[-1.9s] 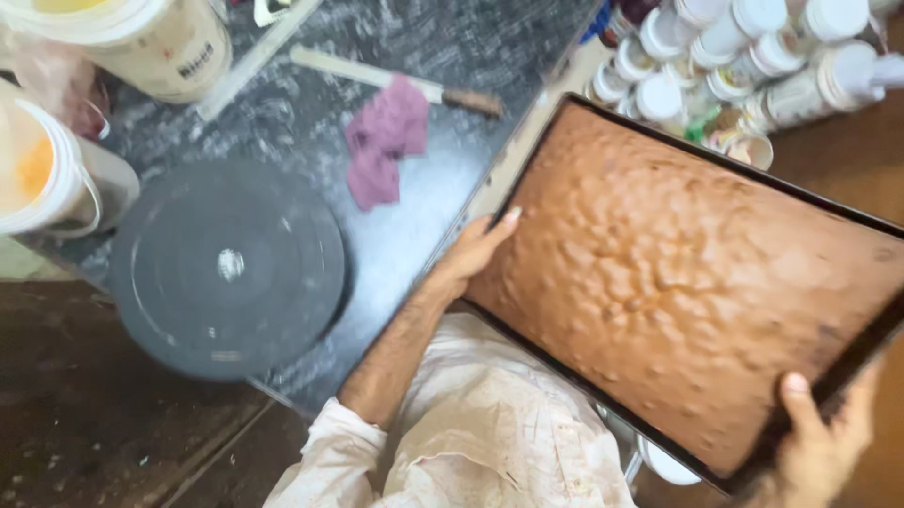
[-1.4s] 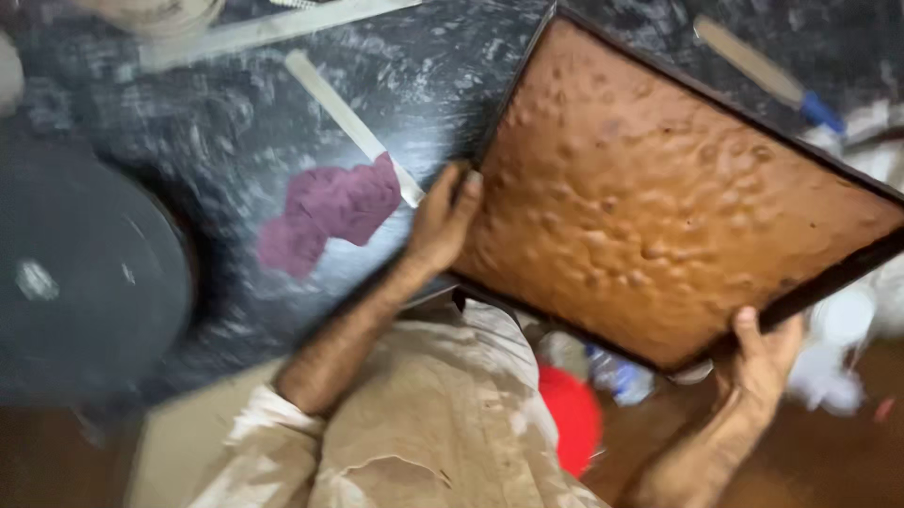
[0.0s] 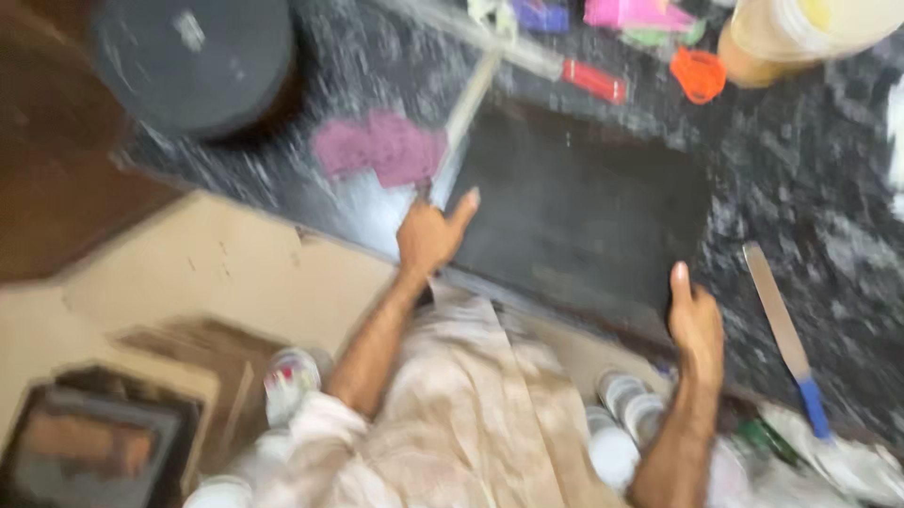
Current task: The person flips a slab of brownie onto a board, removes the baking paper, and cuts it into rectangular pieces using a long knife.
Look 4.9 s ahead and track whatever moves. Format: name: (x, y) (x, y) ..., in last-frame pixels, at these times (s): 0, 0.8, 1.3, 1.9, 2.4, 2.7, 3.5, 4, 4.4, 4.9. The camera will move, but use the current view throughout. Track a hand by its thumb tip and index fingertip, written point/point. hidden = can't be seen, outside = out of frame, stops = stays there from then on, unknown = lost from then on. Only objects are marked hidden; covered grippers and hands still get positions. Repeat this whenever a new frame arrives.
black baking tray: (576, 214) (436, 152) (262, 122) (220, 149) stops
brown baking paper: hidden (606, 220) (606, 220) (606, 220) (583, 219) (589, 222) (504, 190) (364, 155) (224, 120) (224, 120)
left hand: (475, 202)/(436, 217) (212, 153)/(270, 103) (220, 210)/(192, 190) (221, 251)/(192, 245) (484, 184)/(472, 172) (497, 134)/(487, 133) (469, 161)/(439, 127) unknown
right hand: (672, 267)/(678, 288) (530, 282)/(573, 281) (648, 290)/(681, 280) (638, 283)/(676, 284) (664, 280)/(672, 290) (653, 276)/(660, 281) (664, 268)/(651, 265) (691, 284)/(684, 280) (710, 289)/(705, 290) (688, 315)/(689, 318)

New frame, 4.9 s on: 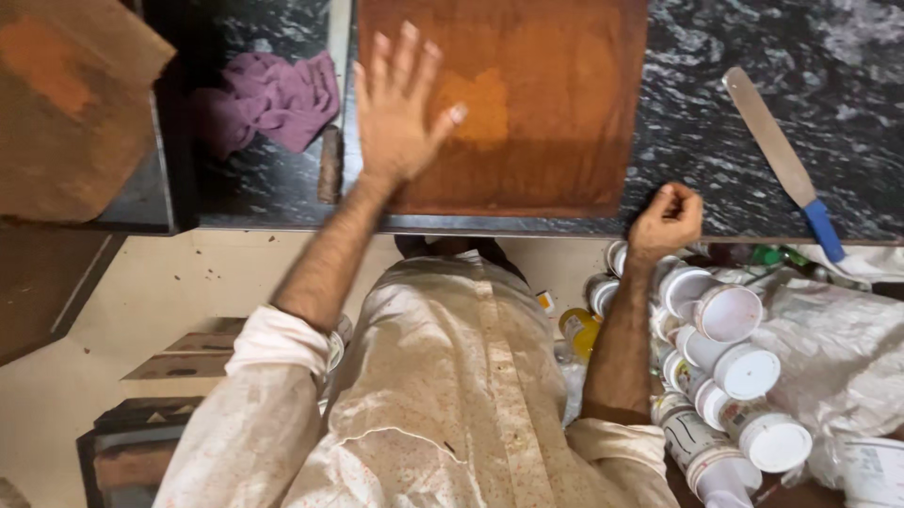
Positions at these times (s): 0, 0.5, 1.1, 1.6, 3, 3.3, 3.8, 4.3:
purple cloth: (271, 102) (271, 102) (271, 102) (271, 102) (221, 146) (215, 150) (160, 176) (160, 176)
long wooden-handled knife: (336, 78) (336, 78) (336, 78) (336, 78) (336, 78) (338, 52) (301, 58) (410, 235)
left hand: (464, 112)/(431, 48) (514, 133)/(500, 64) (513, 114)/(497, 52) (464, 118)/(414, 52) (243, 133)/(212, 129) (283, 152)/(237, 142) (330, 156)/(286, 122) (178, 30)/(178, 26)
right hand: (669, 188)/(670, 191) (657, 184)/(658, 186) (655, 191)/(656, 190) (657, 190)/(656, 193) (439, 203)/(441, 184) (324, 165)/(346, 115) (356, 175)/(352, 183) (506, 324)/(498, 315)

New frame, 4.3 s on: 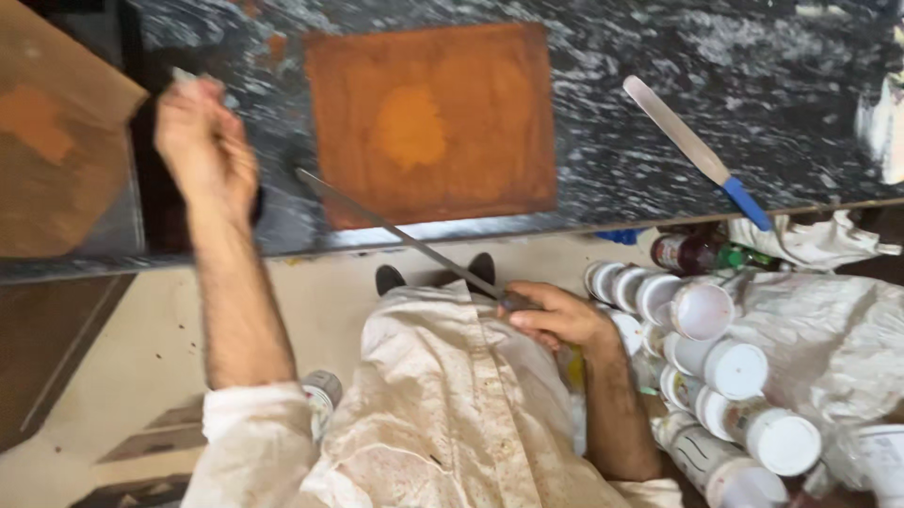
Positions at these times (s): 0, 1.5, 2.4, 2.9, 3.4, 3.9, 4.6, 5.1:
large brownie slab: (431, 124) (431, 124) (431, 124) (431, 124) (431, 124) (445, 123) (463, 105) (438, 204)
long wooden-handled knife: (417, 246) (595, 146) (607, 138) (609, 135) (623, 140) (589, 110) stops
left hand: (200, 93)/(199, 90) (334, 61)/(273, 44) (328, 90)/(268, 68) (334, 87)/(269, 67) (322, 109)/(256, 97) (353, 93)/(342, 108) (349, 123)/(319, 76) (288, 236)/(310, 166)
right hand: (513, 317)/(504, 313) (579, 219)/(601, 219) (587, 214)/(611, 214) (589, 215)/(614, 216) (601, 213)/(627, 211) (546, 103)/(542, 106) (555, 150)/(584, 98) (553, 193)/(569, 166)

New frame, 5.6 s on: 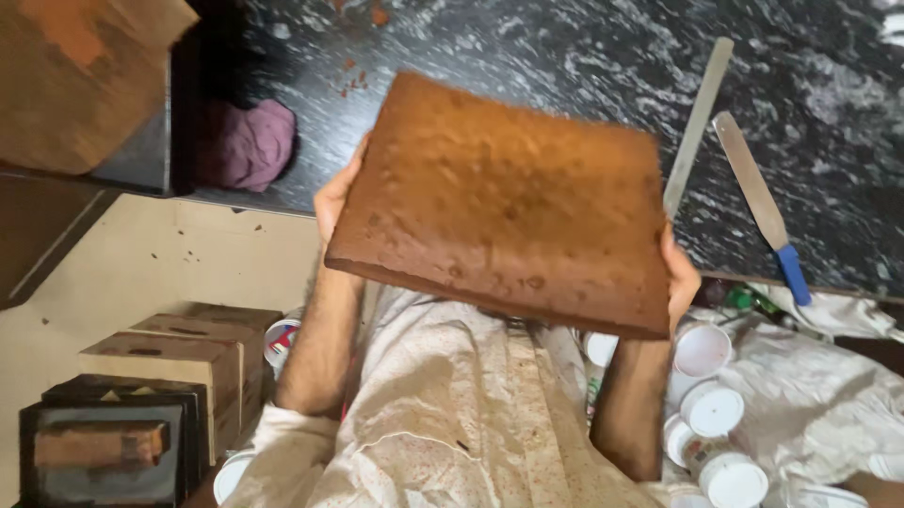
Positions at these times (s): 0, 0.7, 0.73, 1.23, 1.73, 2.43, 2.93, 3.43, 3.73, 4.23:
large brownie slab: (508, 205) (520, 112) (520, 113) (498, 108) (548, 129) (521, 106) stops
long wooden-handled knife: (692, 141) (692, 141) (692, 141) (692, 141) (692, 141) (692, 141) (677, 136) (639, 206) (620, 152) (601, 131)
left hand: (354, 159)/(380, 134) (430, 124)/(395, 83) (429, 126)/(394, 87) (474, 187)/(397, 169) (583, 80)/(557, 44) (469, 162)/(397, 124) (582, 191)/(561, 119) (543, 233)/(564, 154) (564, 175)/(564, 111) (573, 114)/(582, 70)
right hand: (670, 240)/(645, 209) (629, 154)/(647, 131) (636, 143)/(651, 125) (598, 53)/(606, 40) (542, 239)/(567, 242) (630, 121)/(645, 116) (623, 236)/(667, 209) (584, 290)/(607, 282) (564, 238)/(589, 231) (549, 210)/(570, 207)

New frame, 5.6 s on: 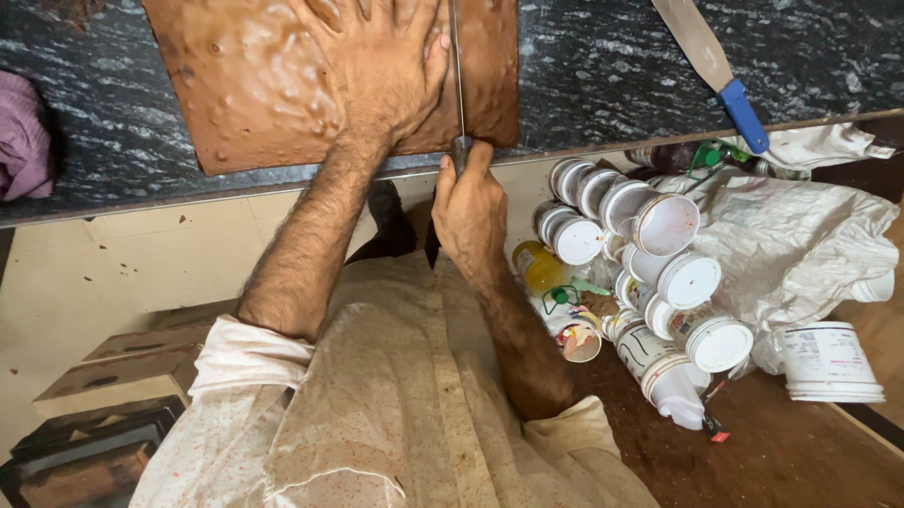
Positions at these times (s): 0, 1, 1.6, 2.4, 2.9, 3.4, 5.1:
long wooden-handled knife: (458, 63) (455, 68) (455, 68) (454, 69) (452, 66) (455, 63) (474, 121)
left hand: (438, 36)/outside (436, 31)/outside (436, 29)/outside (431, 37)/outside (425, 33)/outside (428, 29)/outside (450, 57)/(418, 82)
right hand: (445, 159)/(470, 150) (442, 159)/(467, 153) (441, 158)/(467, 152) (439, 162)/(463, 156) (438, 160)/(465, 152) (440, 159)/(467, 148) (449, 141)/(477, 132)

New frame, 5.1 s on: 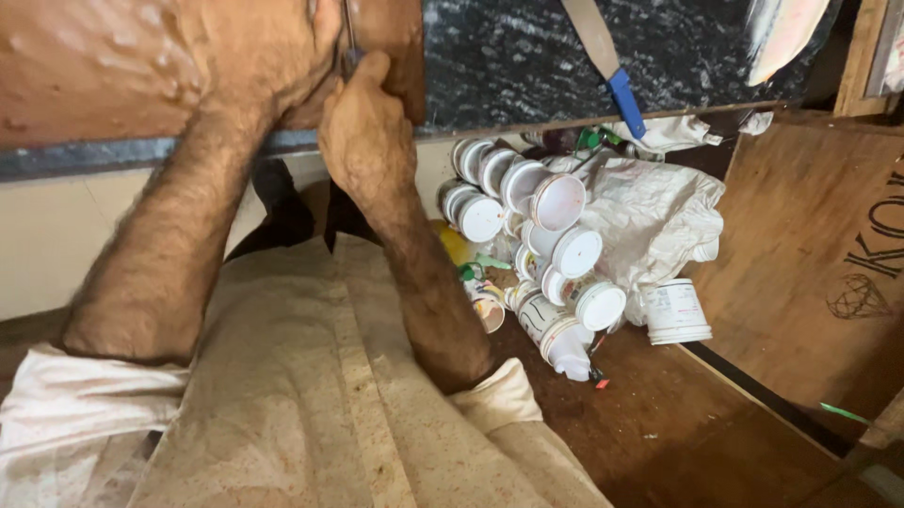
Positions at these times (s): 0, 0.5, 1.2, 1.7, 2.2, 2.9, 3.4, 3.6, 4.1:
large brownie slab: (177, 49) (177, 49) (177, 49) outside hidden hidden hidden hidden hidden
long wooden-handled knife: (347, 21) (333, 117) (273, 88) (276, 41) hidden hidden hidden hidden hidden
blue-handled palette knife: (602, 54) (602, 54) (602, 54) (602, 54) (602, 54) (544, 1) outside outside outside
narrow brownie strip: hidden hidden (372, 21) outside outside outside outside outside outside
right hand: (335, 97)/(368, 89) (350, 170)/(377, 165) (335, 175)/(365, 157) (334, 146)/(370, 136) (436, 109)/(451, 90) (569, 82)/(597, 54) (549, 62)/(582, 26) (545, 51)/(581, 19) (543, 42)/(578, 23)

